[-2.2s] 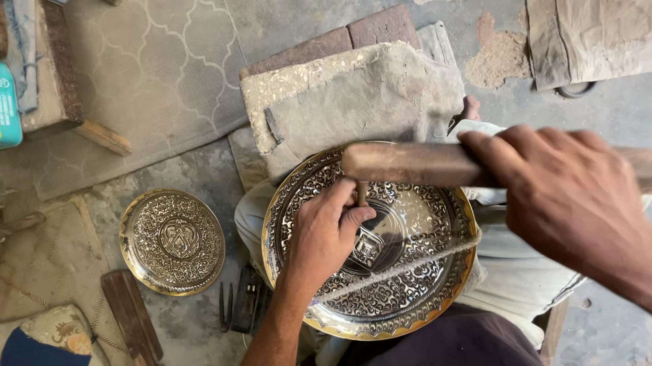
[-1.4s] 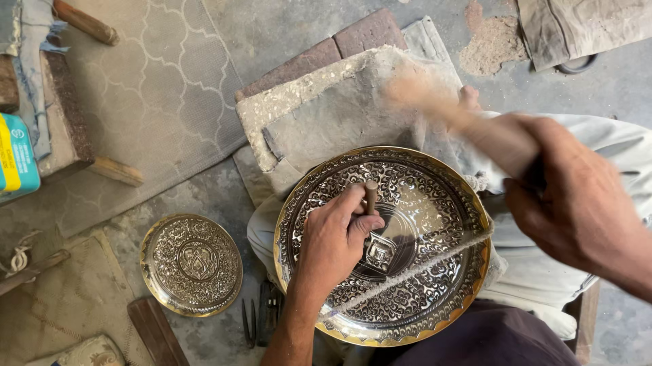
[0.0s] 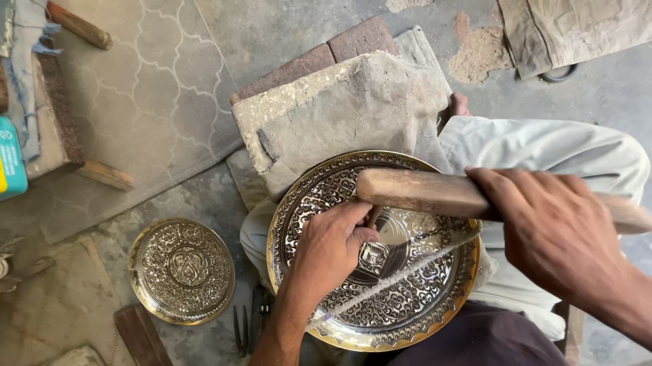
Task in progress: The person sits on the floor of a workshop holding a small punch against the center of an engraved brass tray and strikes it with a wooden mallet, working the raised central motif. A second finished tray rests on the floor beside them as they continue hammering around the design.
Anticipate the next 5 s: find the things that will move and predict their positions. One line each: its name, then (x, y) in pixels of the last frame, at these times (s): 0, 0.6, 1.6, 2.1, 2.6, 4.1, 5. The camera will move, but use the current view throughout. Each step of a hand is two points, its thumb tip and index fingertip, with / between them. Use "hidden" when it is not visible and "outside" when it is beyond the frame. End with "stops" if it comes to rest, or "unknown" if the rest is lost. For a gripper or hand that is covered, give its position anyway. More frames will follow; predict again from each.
wooden mallet stick: (499, 198) (514, 168) (508, 153) (491, 144) (460, 188) (578, 214) (495, 201)
small engraving punch: (373, 219) (372, 216) (365, 219) (358, 227) (351, 235) (228, 276) (294, 297)
left hand: (378, 228)/(375, 202) (375, 230)/(370, 205) (370, 235)/(364, 210) (368, 237)/(359, 212) (361, 238)/(350, 230) (244, 269)/(227, 262) (308, 299)/(296, 285)
right hand: (515, 212)/(508, 159) (506, 209)/(524, 159) (496, 193)/(513, 145) (497, 188)/(479, 145) (485, 193)/(454, 148) (548, 211)/(577, 193) (469, 212)/(471, 201)

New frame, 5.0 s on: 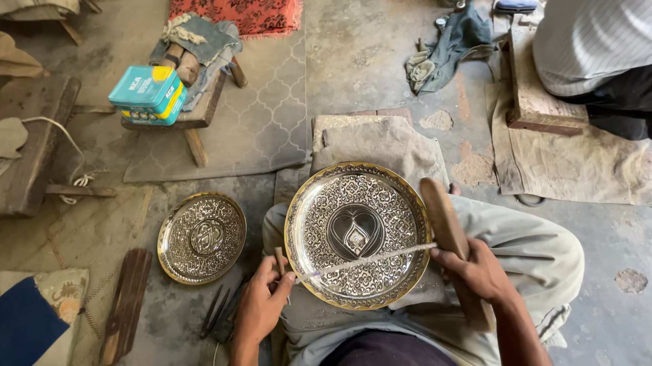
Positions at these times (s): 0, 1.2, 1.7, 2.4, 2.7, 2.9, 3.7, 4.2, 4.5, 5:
wooden mallet stick: (456, 254) (412, 151) (426, 151) (408, 156) (419, 169) (427, 138) (434, 144) (456, 180) (467, 173) (494, 181)
small engraving punch: (282, 270) (353, 202) (359, 204) (361, 201) (363, 201) (364, 201) (368, 205) (375, 207) (379, 209) (382, 215)
left hand: (293, 274)/(287, 265) (364, 201)/(355, 196) (370, 204)/(360, 202) (373, 203)/(364, 199) (375, 205)/(365, 200) (375, 204)/(365, 200) (379, 210)/(370, 207) (384, 215)/(375, 209) (385, 217)/(379, 204) (386, 226)/(384, 211)
right hand: (435, 253)/(440, 254) (420, 177)/(422, 146) (408, 151)/(394, 140) (420, 156)/(413, 151) (423, 160)/(415, 153) (423, 163)/(420, 143) (434, 166)/(434, 147) (461, 193)/(457, 173) (466, 203)/(466, 180) (475, 218)/(475, 198)

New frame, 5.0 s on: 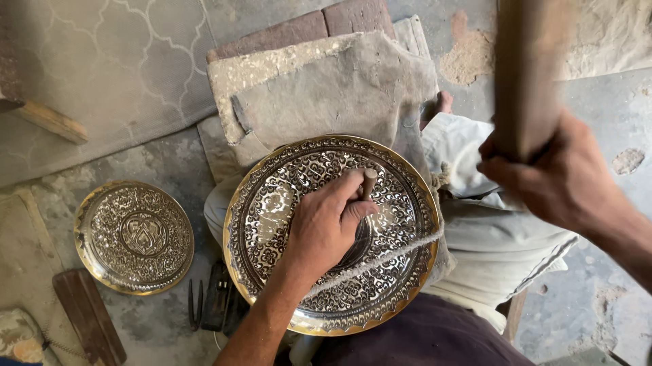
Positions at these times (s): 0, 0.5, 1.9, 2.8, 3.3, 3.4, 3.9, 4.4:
wooden mallet stick: (527, 107) (497, 154) (521, 157) (478, 203) (492, 196) (488, 198) (484, 208) (480, 217)
small engraving punch: (368, 188) (373, 195) (377, 206) (371, 215) (374, 216) (374, 217) (370, 223) (368, 228)
left hand: (376, 205)/(369, 181) (379, 210)/(378, 180) (375, 219)/(382, 201) (374, 228)/(376, 206) (373, 229)/(378, 209) (373, 230)/(378, 210) (365, 229)/(379, 209) (362, 234)/(373, 215)
right hand: (495, 167)/(496, 135) (498, 173)/(493, 151) (485, 204)/(489, 177) (493, 216)/(489, 189) (489, 216)/(488, 194) (490, 212)/(496, 185) (494, 216)/(498, 187) (495, 226)/(494, 206)

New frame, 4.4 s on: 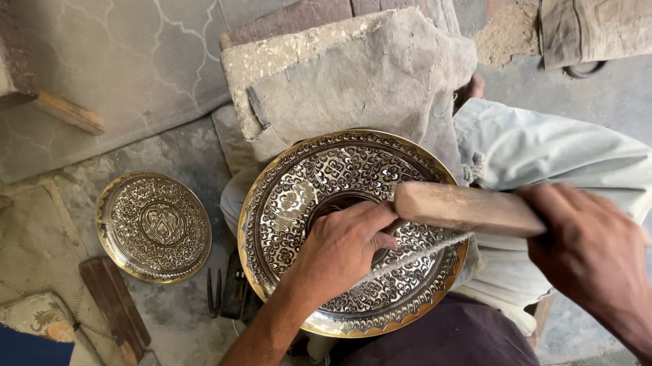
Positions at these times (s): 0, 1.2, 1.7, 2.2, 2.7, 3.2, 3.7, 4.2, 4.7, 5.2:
wooden mallet stick: (514, 215) (570, 211) (530, 231) (528, 243) (564, 231) (626, 197) (594, 208) (568, 188) (480, 104) (423, 96)
small engraving punch: (392, 227) (396, 228) (396, 233) (395, 238) (402, 238) (275, 270) (252, 278) (297, 180) (318, 182) (309, 179)
left hand: (386, 232)/(398, 212) (390, 241)/(396, 220) (391, 245)/(394, 232) (388, 247)/(398, 230) (389, 250)/(399, 233) (305, 268)/(289, 260) (273, 275)/(256, 267) (316, 189)/(293, 169) (330, 192)/(313, 173) (324, 192)/(302, 173)
right hand: (531, 225)/(532, 203) (530, 232)/(531, 213) (535, 247)/(541, 210) (539, 243)/(537, 218) (548, 254)/(539, 220) (572, 240)/(593, 230) (557, 228)/(584, 223) (530, 214)/(550, 198) (459, 170)/(472, 106) (435, 133)/(423, 60)

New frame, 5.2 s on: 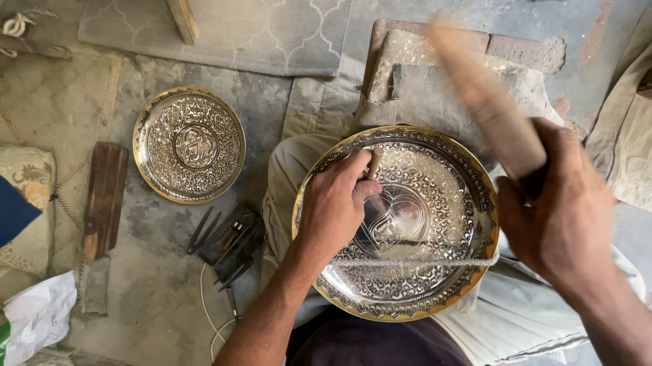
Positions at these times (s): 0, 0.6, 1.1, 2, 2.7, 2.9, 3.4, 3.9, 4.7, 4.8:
wooden mallet stick: (512, 142) (497, 117) (473, 118) (450, 112) (454, 156) (444, 158) (438, 126) (422, 149) (445, 156) (436, 136)
small engraving punch: (373, 168) (365, 171) (358, 178) (350, 186) (351, 199) (347, 194) (346, 200) (345, 206) (346, 213) (345, 212)
left hand: (379, 184)/(371, 160) (374, 183)/(361, 166) (370, 185)/(353, 174) (365, 194)/(348, 193) (364, 196)/(347, 197) (365, 200)/(348, 200) (365, 205)/(346, 210) (365, 209)/(350, 213) stops
right hand: (506, 174)/(528, 116) (501, 166)/(504, 122) (490, 153)/(493, 104) (476, 151)/(461, 107) (468, 158)/(436, 124) (476, 158)/(459, 123) (467, 166)/(448, 110) (458, 166)/(436, 115) (456, 155)/(420, 111) (463, 162)/(430, 115)

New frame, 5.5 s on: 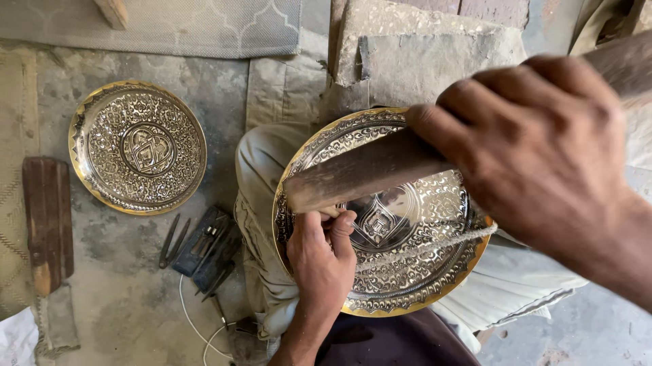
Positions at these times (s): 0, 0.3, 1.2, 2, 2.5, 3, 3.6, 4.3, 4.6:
wooden mallet stick: (479, 124) (476, 129) (474, 137) (499, 137) (440, 132) (463, 150) (466, 154) (520, 177) (599, 171)
small engraving punch: (332, 212) (333, 214) (337, 220) (346, 224) (343, 223) (345, 229) (348, 232) (352, 230) (255, 234)
left hand: (352, 210)/(333, 214) (355, 212)/(336, 217) (360, 219)/(340, 222) (363, 222)/(345, 225) (363, 224)/(344, 226) (370, 228)/(349, 233) (374, 232)/(352, 230) (369, 226)/(353, 222) (287, 232)/(263, 225)
right hand: (458, 139)/(427, 111) (461, 139)/(431, 116) (465, 143)/(440, 117) (453, 136)/(437, 117) (474, 162)/(449, 115) (472, 155)/(449, 113) (471, 159)/(455, 116) (499, 176)/(480, 148) (575, 203)/(611, 193)

